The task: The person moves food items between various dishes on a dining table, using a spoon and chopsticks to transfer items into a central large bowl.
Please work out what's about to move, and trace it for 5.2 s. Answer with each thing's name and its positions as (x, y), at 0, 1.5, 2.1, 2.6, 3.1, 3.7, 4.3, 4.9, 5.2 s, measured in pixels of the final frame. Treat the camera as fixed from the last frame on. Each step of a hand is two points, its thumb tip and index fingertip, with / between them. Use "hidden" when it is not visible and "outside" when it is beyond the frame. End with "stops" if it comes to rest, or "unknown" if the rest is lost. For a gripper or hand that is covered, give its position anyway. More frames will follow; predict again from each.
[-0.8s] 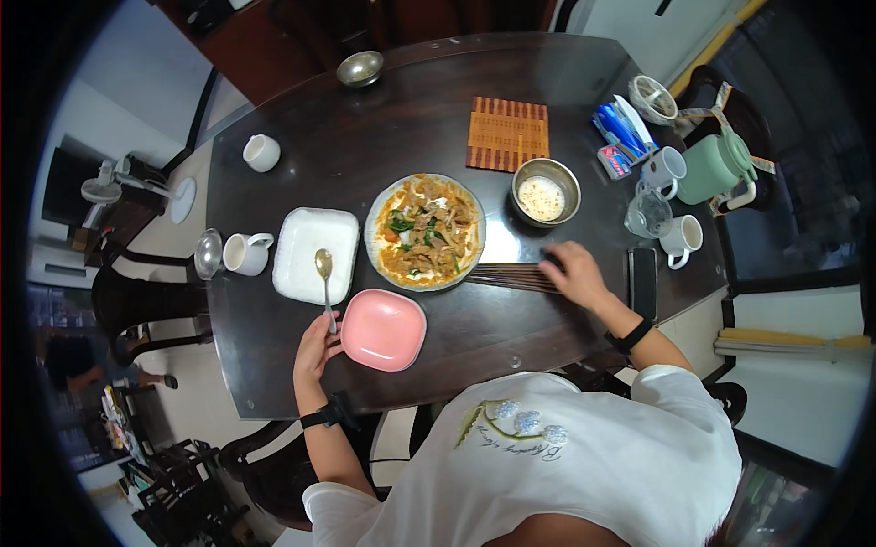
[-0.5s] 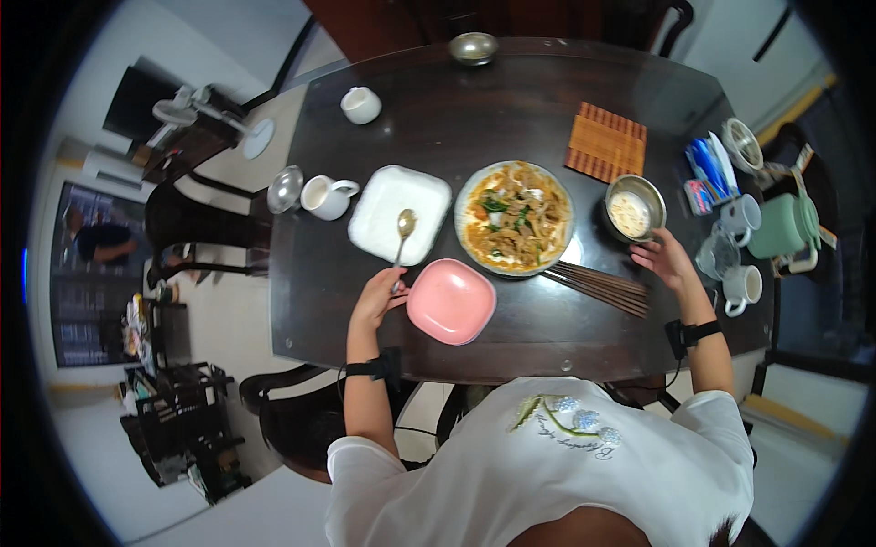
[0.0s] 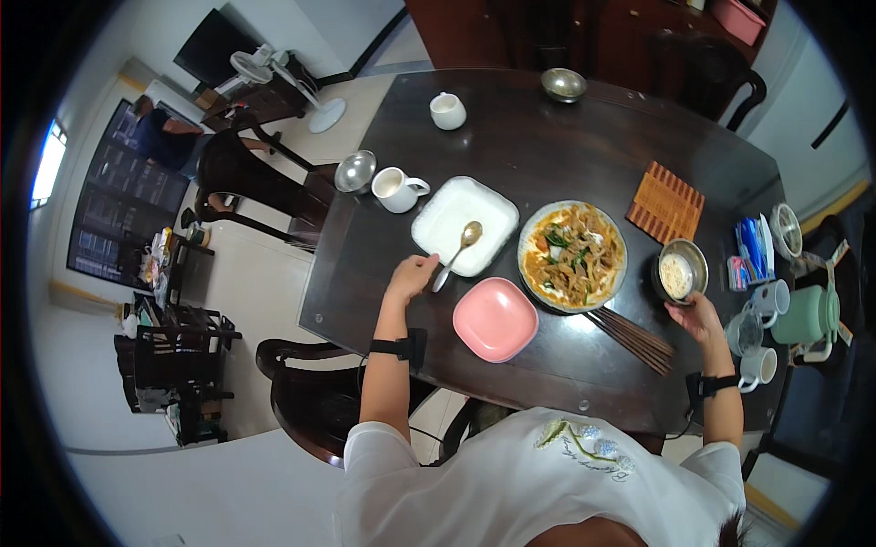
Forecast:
deep steel bowl with white leftovers: (680, 271) (712, 260) (726, 281) (680, 286) (676, 285) (673, 297) (720, 305) (691, 299) (673, 300)
small steel bowl: (356, 172) (430, 164) (646, 290) hidden hidden hidden hidden hidden hidden
small steel bowl: (563, 85) (563, 85) (563, 85) (563, 85) (563, 85) (556, 90) (621, 184) (643, 310) hidden
left hand: (434, 253)/(428, 264) (421, 173)/(427, 166) (634, 282)/(631, 267) (638, 266)/(632, 254) (536, 125)/(530, 109) (545, 96)/(549, 108) (585, 170)/(586, 177) (628, 292)/(620, 285) (550, 240)/(541, 221)
right hand: (686, 295)/(673, 289) (709, 299)/(695, 286) (723, 314)/(712, 298) (690, 310)/(685, 298) (688, 308)/(689, 298) (681, 321)/(679, 307) (716, 333)/(707, 317) (696, 323)/(687, 312) (686, 317)/(685, 302)

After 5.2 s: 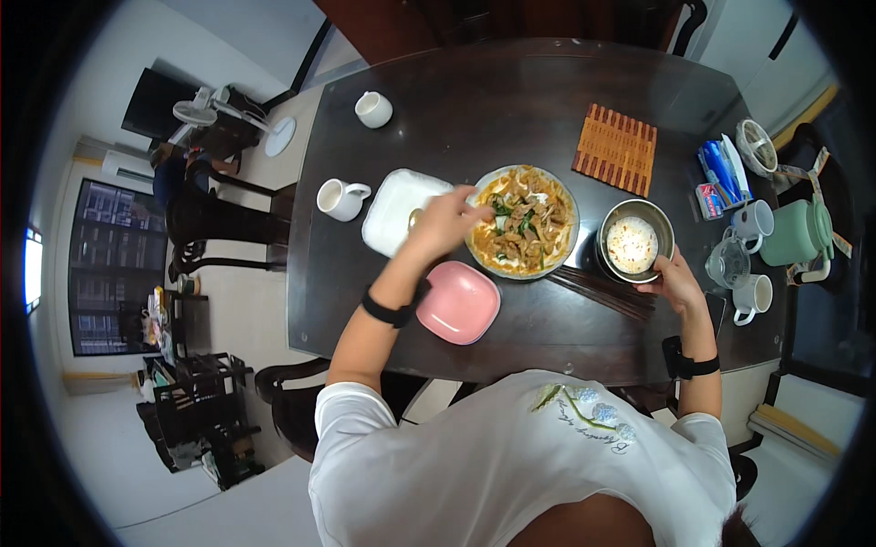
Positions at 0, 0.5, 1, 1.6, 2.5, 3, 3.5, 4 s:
deep steel bowl with white leftovers: (637, 241) (630, 237) (631, 238) (627, 240) (624, 238) (624, 238) (622, 236) (616, 237)
pink square plate: (458, 302) (458, 302) (450, 309) (392, 212) (393, 222) (386, 245) (396, 252) (398, 255)
bunch of dark chopsticks: (602, 291) (602, 291) (602, 291) (602, 291) (603, 303) (637, 322) (650, 265) (647, 263)
white square plate: (402, 212) (402, 212) (402, 212) (402, 212) (417, 238) (416, 265) (426, 265) (427, 266)
metal spoon: (415, 219) (415, 219) (415, 219) (415, 219) (410, 273) (412, 297) (432, 297) (434, 299)
left hand: (484, 210)/(473, 193) (410, 284)/(399, 287) (417, 310)/(424, 298) (370, 234)/(379, 230) (373, 259)/(373, 251) (370, 284)/(377, 269) (380, 295)/(385, 274) (384, 299)/(388, 281)
right hand: (654, 256)/(652, 239) (656, 249)/(663, 244) (648, 254)/(644, 242) (646, 249)/(633, 243) (608, 305)/(608, 287) (635, 319)/(636, 305) (639, 246)/(632, 249) (635, 248)/(632, 250)

